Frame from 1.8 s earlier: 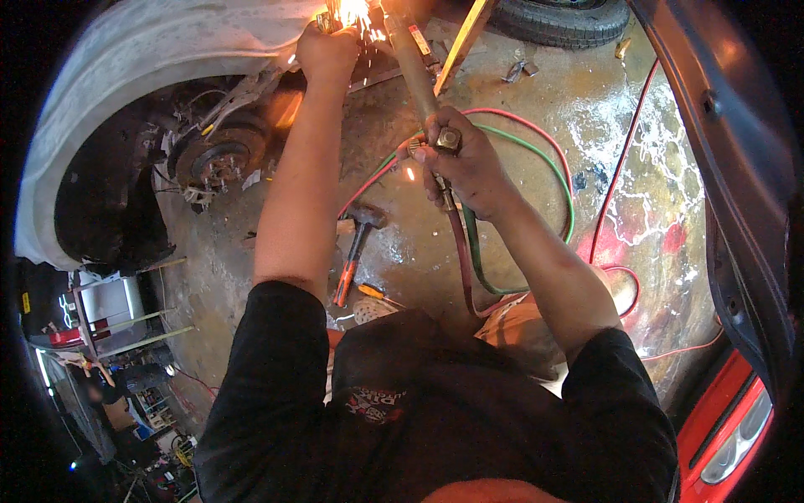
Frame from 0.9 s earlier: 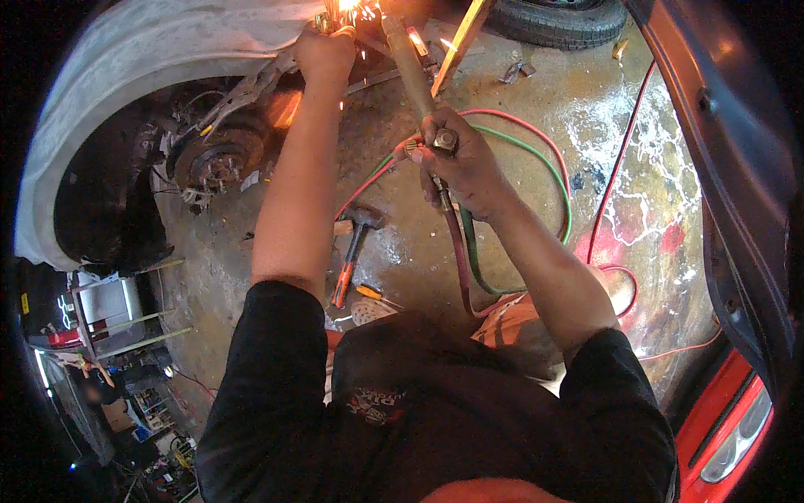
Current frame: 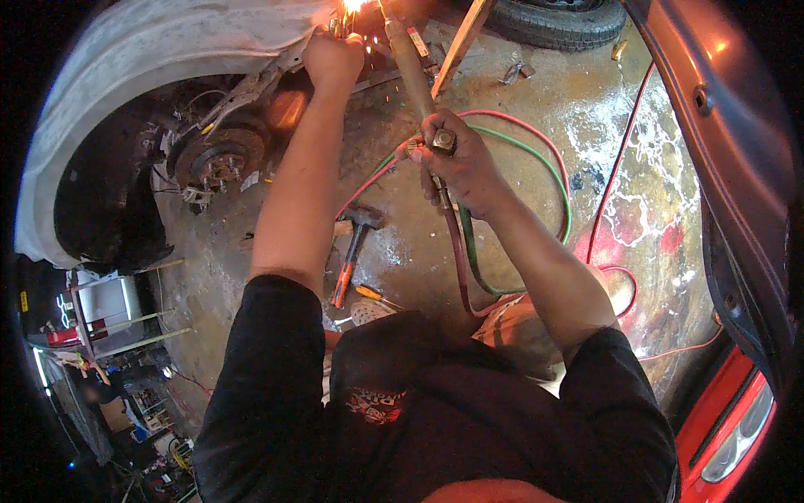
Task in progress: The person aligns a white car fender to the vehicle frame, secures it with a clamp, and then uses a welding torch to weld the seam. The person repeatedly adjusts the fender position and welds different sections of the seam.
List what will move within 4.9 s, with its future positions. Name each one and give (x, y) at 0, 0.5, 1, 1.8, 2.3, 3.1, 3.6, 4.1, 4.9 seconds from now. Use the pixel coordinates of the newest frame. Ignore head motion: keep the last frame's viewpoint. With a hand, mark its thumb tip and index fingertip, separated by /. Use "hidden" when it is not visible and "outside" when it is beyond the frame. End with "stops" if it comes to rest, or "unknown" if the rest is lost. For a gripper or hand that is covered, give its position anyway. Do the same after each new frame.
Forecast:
brass welding torch: (422, 101) (425, 99) (421, 96) (422, 97) (422, 95) (414, 109) (395, 128) (423, 119) (404, 139)
bundle of copper filler wire: (342, 21) (344, 19) (342, 17) (343, 16) (339, 14) (274, 19) (317, 68) (302, 71) (296, 79)
small gold lighter: (333, 26) (335, 24) (332, 23) (333, 21) (329, 21) (256, 56) (296, 93) (259, 93) (248, 97)
left hand: (350, 43)/(333, 40) (355, 38)/(333, 39) (354, 35)/(332, 37) (352, 36)/(332, 35) (352, 31)/(334, 33) (294, 53)/(292, 55) (318, 87)/(313, 83) (281, 93)/(289, 79) (278, 79)/(283, 89)
right hand: (413, 150)/(430, 139) (414, 151)/(433, 139) (413, 150)/(431, 138) (412, 151)/(431, 137) (411, 151)/(431, 139) (416, 187)/(432, 173) (412, 216)/(423, 200) (427, 203)/(437, 190) (416, 214)/(426, 200)

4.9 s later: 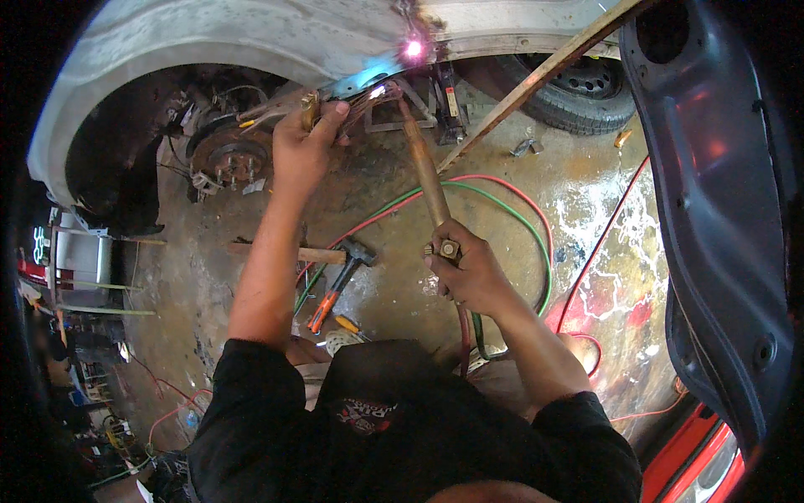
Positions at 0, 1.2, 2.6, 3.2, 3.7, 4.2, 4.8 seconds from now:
brass welding torch: (432, 191) (434, 181) (452, 122) stops
small gold lighter: (309, 111) (350, 117) (359, 27) stops
left hand: (343, 105)/(341, 115) (373, 124)/(363, 123) (384, 34)/(367, 43) stops
right hand: (428, 259)/(438, 249) (430, 254)/(441, 240) (440, 173)/(452, 167) stops

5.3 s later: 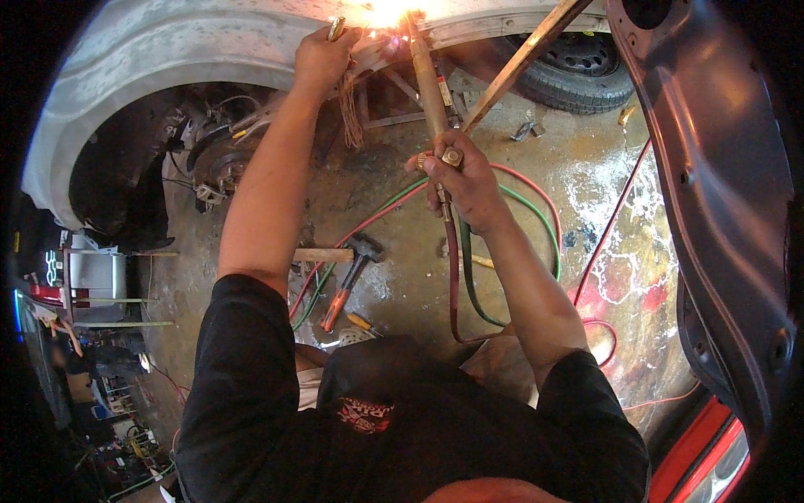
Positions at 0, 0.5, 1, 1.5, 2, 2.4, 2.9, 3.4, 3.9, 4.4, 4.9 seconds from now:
brass welding torch: (433, 107) (432, 106) (432, 105) (441, 95) (425, 93) stops
bundle of copper filler wire: (350, 107) (353, 107) (355, 104) (351, 88) stops
small gold lighter: (335, 29) (337, 27) (335, 25) (337, 9) stops
left hand: (362, 32)/(352, 40) (360, 31)/(354, 38) (360, 27)/(352, 36) (360, 14)/(351, 23) (362, 15)/(351, 22) stops
right hand: (427, 160)/(440, 156) (425, 159)/(438, 154) (424, 157)/(438, 151) (431, 145)/(443, 140) (413, 140)/(427, 136) (411, 139)/(424, 135) (410, 137)/(423, 133) (412, 140)/(426, 138) stops

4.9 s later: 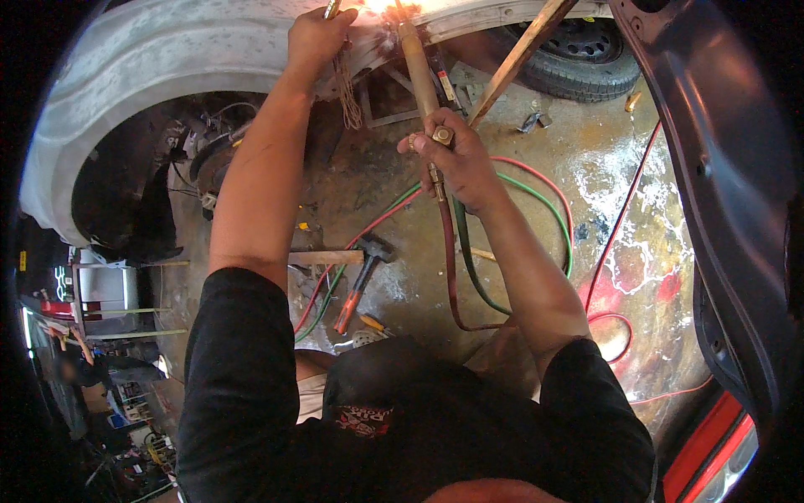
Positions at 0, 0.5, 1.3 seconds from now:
brass welding torch: (422, 88) (422, 89) (428, 187)
small gold lighter: (332, 9) (330, 10) (361, 171)
left hand: (358, 14)/(345, 20) (359, 13)/(347, 19) (373, 156)/(355, 150)
right hand: (416, 139)/(430, 135) (414, 139)/(429, 134) (435, 251)/(435, 238)

